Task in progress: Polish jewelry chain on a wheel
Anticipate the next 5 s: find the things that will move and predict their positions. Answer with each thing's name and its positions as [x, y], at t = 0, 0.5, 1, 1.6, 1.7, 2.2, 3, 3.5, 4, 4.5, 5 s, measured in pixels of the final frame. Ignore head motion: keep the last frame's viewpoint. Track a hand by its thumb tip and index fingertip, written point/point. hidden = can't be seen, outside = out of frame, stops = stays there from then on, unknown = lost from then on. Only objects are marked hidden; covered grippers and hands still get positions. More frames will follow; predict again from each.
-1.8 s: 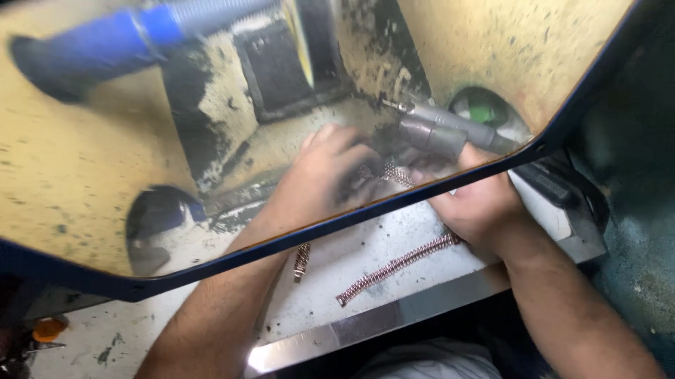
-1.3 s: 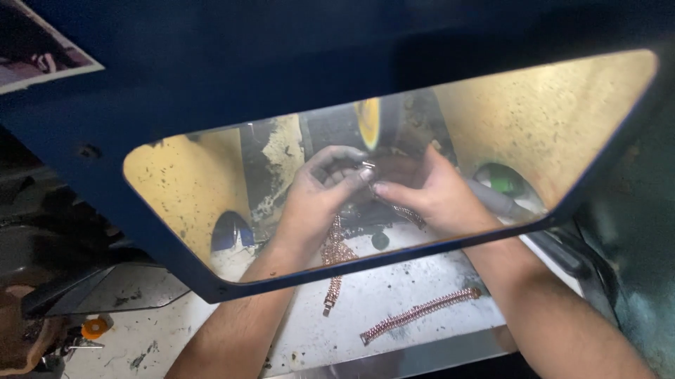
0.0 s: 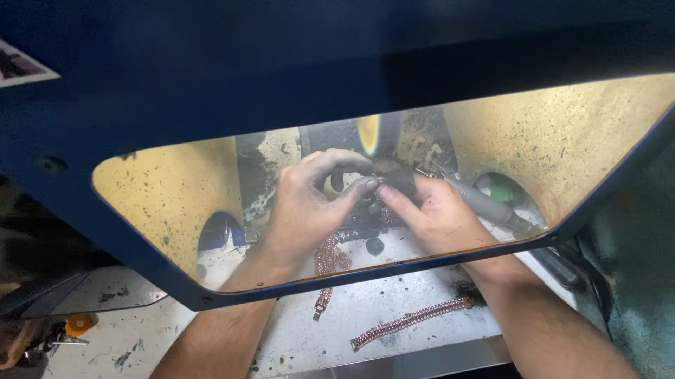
rose gold chain bracelet: [384, 206] [380, 191] [382, 205] [380, 198] [381, 197] [382, 195] [392, 202] [379, 195] [381, 192] [385, 205] [374, 194]
left hand: [379, 178]/[375, 166] [369, 162]/[361, 146] [366, 179]/[357, 166] [368, 173]/[357, 160] [368, 172]/[358, 156] [370, 172]/[360, 156] [373, 184]/[363, 164] [362, 168]/[352, 153] [365, 169]/[356, 156] [370, 195]/[360, 172] [363, 173]/[354, 161]
right hand: [369, 183]/[359, 185] [376, 156]/[364, 174] [377, 173]/[383, 199] [376, 164]/[371, 177] [379, 177]/[369, 188] [381, 178]/[371, 180] [391, 189]/[389, 208] [366, 168]/[364, 198] [378, 168]/[376, 200] [385, 184]/[395, 217] [375, 169]/[373, 200]

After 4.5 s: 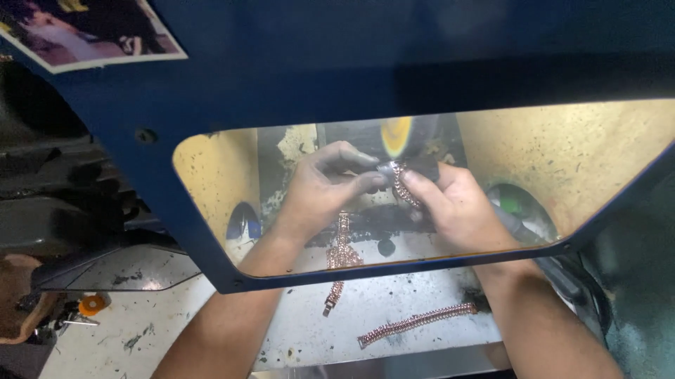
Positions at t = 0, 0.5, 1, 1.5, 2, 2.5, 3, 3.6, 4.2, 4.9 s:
rose gold chain bracelet: [403, 193] [392, 183] [396, 187] [401, 196] [407, 207] [411, 221] [408, 220] [410, 217] [406, 209] [396, 194]
left hand: [390, 181]/[381, 160] [384, 161]/[375, 150] [388, 167]/[379, 155] [388, 182]/[376, 166] [396, 205]/[383, 186] [396, 218]/[395, 199] [392, 211]/[389, 197] [388, 203]/[389, 194] [380, 195]/[393, 186] [389, 167]/[389, 157]
right hand: [403, 173]/[411, 206] [394, 160]/[389, 189] [396, 167]/[389, 195] [390, 178]/[391, 209] [408, 193]/[386, 200] [415, 210]/[387, 208] [413, 213]/[387, 207] [408, 196]/[400, 242] [400, 199]/[385, 210] [397, 166]/[389, 190]

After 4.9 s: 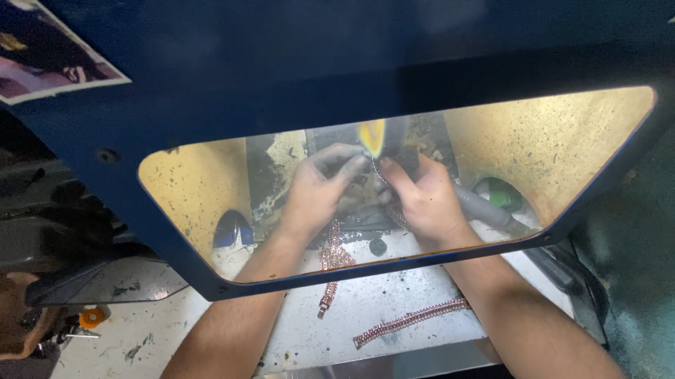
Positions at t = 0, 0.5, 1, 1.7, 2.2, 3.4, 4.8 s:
rose gold chain bracelet: [383, 184] [385, 185] [401, 200] [423, 159] [424, 158] [418, 163] [401, 168]
small green polishing compound piece: [378, 247] [378, 247] [378, 247] [380, 172] [380, 172] [401, 221] [405, 263]
left hand: [373, 158]/[374, 149] [373, 164]/[375, 156] [382, 237]/[387, 210] [391, 180]/[362, 167] [390, 181]/[379, 168] [405, 226]/[403, 204] [410, 165]/[392, 141]
right hand: [383, 157]/[376, 181] [383, 165]/[379, 189] [405, 199]/[391, 196] [427, 149]/[413, 151] [426, 147]/[412, 147] [418, 158]/[402, 164] [395, 164]/[400, 194]

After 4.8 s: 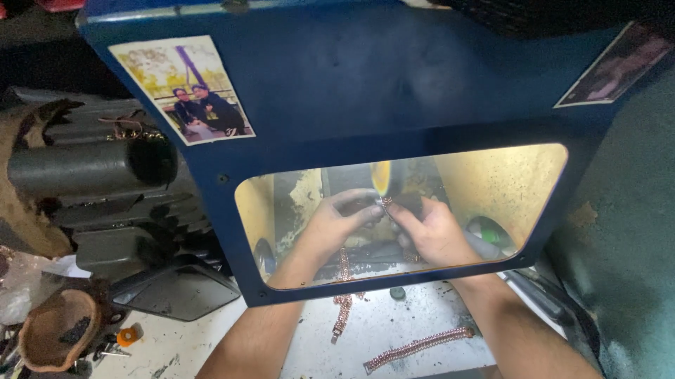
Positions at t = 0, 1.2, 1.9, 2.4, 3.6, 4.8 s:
rose gold chain bracelet: [389, 210] [386, 223] [386, 224] [386, 227] [385, 213] [383, 209]
left hand: [394, 205]/[382, 189] [382, 199]/[378, 193] [382, 232]/[380, 208] [381, 213]/[380, 211] [375, 197]/[370, 187] [370, 191]/[366, 183]
right hand: [385, 206]/[391, 232] [386, 204]/[380, 220] [390, 226]/[383, 224] [387, 228]/[375, 226] [385, 197]/[379, 210] [379, 196]/[377, 212]

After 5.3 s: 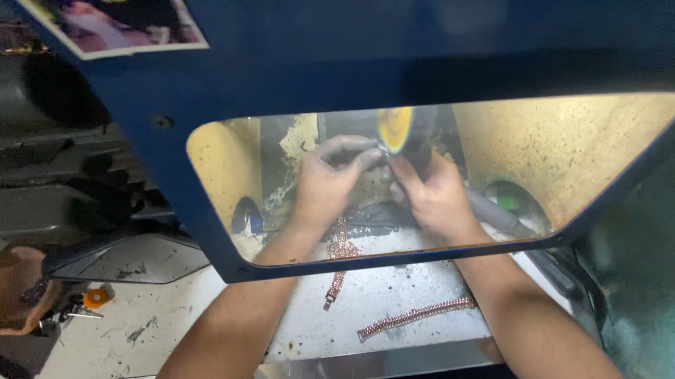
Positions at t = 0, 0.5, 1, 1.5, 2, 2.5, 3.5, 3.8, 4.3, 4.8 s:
right hand: [387, 156]/[387, 180] [389, 157]/[388, 185] [389, 157]/[390, 186] [394, 165]/[386, 178] [402, 168]/[393, 176] [400, 157]/[394, 180] [393, 150]/[387, 177] [395, 158]/[392, 180] [394, 153]/[389, 178] [394, 168]/[386, 173]

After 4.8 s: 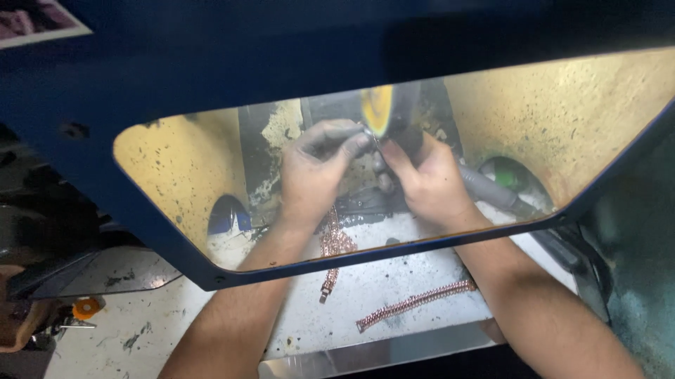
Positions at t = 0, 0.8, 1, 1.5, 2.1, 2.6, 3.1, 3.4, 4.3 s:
rose gold chain bracelet: [379, 148] [378, 147] [379, 146] [374, 144] [378, 145] [376, 144] [370, 136] [382, 146] [383, 176]
left hand: [369, 136]/[362, 126] [368, 136]/[360, 128] [367, 138]/[360, 128] [362, 134]/[355, 125] [366, 133]/[360, 125] [367, 130]/[359, 123] [364, 126]/[356, 120] [371, 133]/[364, 126] [373, 184]/[355, 148]
right hand: [380, 153]/[372, 159] [375, 146]/[365, 155] [375, 150]/[369, 159] [371, 136]/[370, 158] [375, 134]/[372, 162] [376, 131]/[368, 152] [367, 134]/[365, 156] [378, 143]/[374, 168] [392, 194]/[385, 193]

